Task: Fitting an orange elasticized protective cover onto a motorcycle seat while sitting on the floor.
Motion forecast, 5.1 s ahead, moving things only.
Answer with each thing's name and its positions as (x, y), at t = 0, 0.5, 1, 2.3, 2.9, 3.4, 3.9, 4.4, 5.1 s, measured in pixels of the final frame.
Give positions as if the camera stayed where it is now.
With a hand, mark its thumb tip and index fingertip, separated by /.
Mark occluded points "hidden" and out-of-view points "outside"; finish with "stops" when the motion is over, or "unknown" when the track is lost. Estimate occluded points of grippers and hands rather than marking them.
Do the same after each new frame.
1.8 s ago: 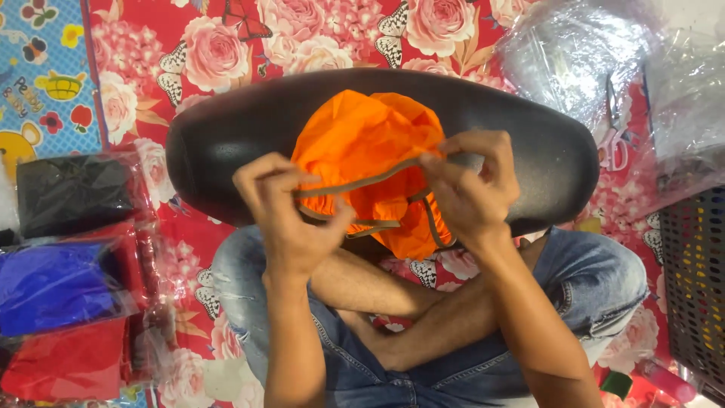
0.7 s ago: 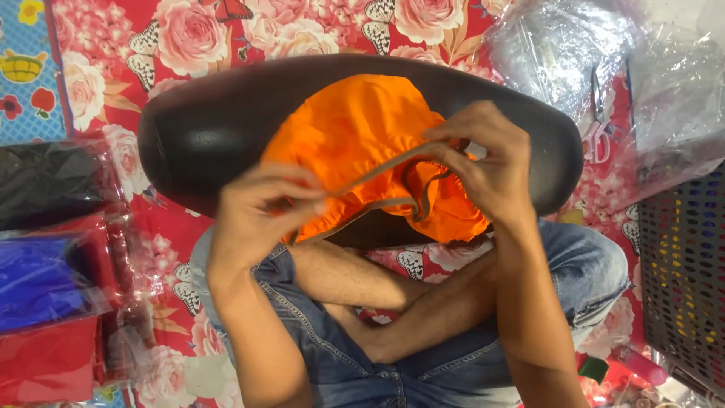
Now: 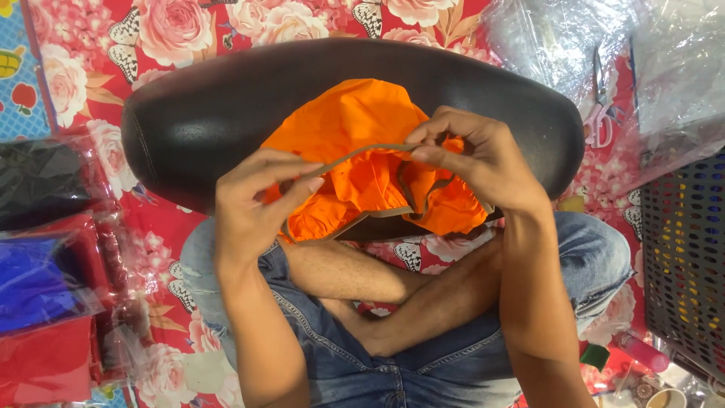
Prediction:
orange elasticized seat cover: (362, 156) (354, 140) (342, 144) (366, 161) (336, 200) (383, 246) (420, 186) (423, 106) (400, 208)
left hand: (320, 178)/(318, 165) (347, 158)/(360, 162) (263, 144)/(265, 148) (340, 182)/(327, 164) (61, 164)/(40, 186) outside outside outside (42, 245)/(86, 240)
right hand: (410, 153)/(408, 145) (390, 156)/(388, 164) (410, 122)/(406, 145) (422, 133)/(421, 160) (503, 141)/(504, 123) (693, 158)/(683, 146) (695, 162)/outside outside outside

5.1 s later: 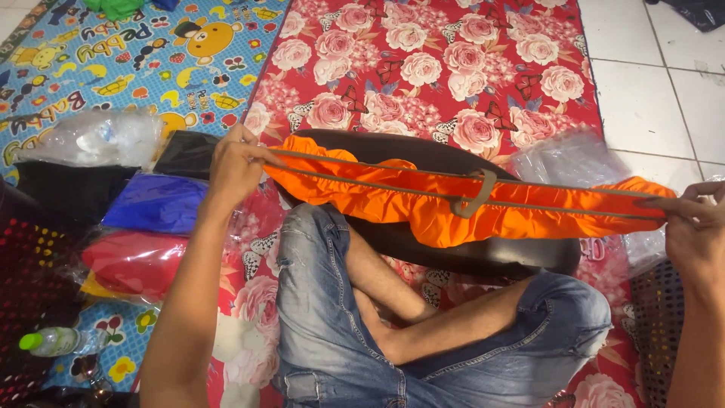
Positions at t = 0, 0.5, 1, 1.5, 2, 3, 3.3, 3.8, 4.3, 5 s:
orange elasticized seat cover: (447, 198) (440, 184) (434, 209) (437, 207) (458, 179) (422, 184) (429, 186) stops
left hand: (260, 155)/(282, 159) (261, 160)/(246, 147) (246, 194)/(255, 186) (243, 187)/(264, 180) (262, 158)/(274, 153) (293, 176)/(295, 183) (288, 182)/(291, 191) (286, 188)/(290, 193) (285, 184)/(290, 189) (286, 182)/(292, 188)
right hand: (673, 209)/(646, 192) (648, 199)/(646, 202) (650, 213)/(619, 212) (630, 214)/(621, 202) (667, 182)/(650, 158) (544, 231)/(538, 227) (551, 236)/(541, 229) (550, 230)/(541, 229) stops

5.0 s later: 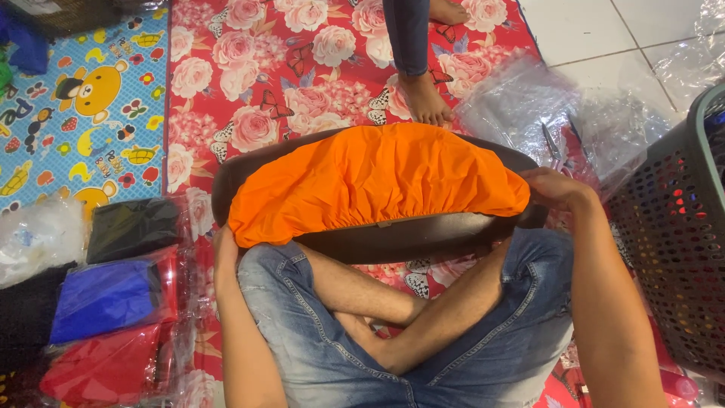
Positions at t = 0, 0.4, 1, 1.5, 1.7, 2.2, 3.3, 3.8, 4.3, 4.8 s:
orange elasticized seat cover: (379, 179) (378, 179) (380, 182) (382, 181) (381, 182) (382, 181) (373, 132) (360, 166) (364, 171) (360, 172)
left hand: (232, 223)/(241, 225) (230, 226)/(240, 226) (232, 215)/(240, 217) (237, 219)/(230, 228) (236, 220)/(229, 229) (237, 220)/(222, 232) (171, 163)/(183, 159) (212, 181)/(214, 186) (227, 182)/(220, 183) (217, 198)/(228, 198)
right hand: (512, 181)/(502, 182) (512, 182)/(502, 184) (509, 187)/(504, 181) (511, 192)/(505, 186) (511, 193)/(505, 189) (515, 193)/(509, 190) (515, 165)/(502, 159) (532, 175)/(523, 169) (549, 172)/(543, 173) (553, 174)/(545, 168)

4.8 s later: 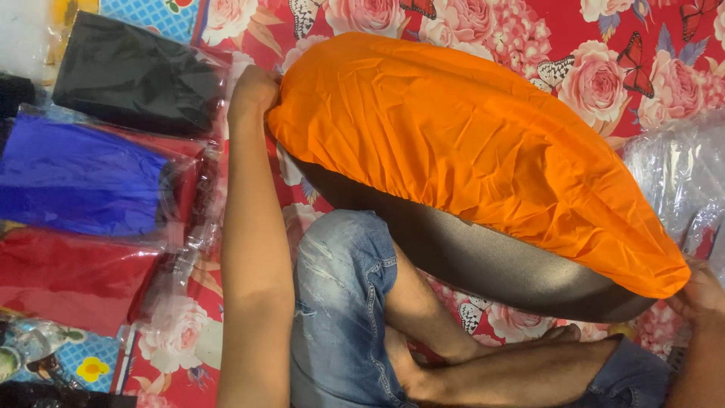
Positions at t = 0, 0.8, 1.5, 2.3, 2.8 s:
orange elasticized seat cover: (470, 147) (470, 148) (496, 159) (517, 173) (536, 200)
left hand: (273, 83)/(288, 89) (268, 142)/(269, 127) (371, 206)/(372, 209) (545, 254)/(539, 240) (539, 297)/(535, 302)
right hand: (662, 264)/(655, 250) (657, 267)/(644, 247) (723, 275)/(715, 267) (649, 240)/(660, 264) (681, 248)/(671, 249)

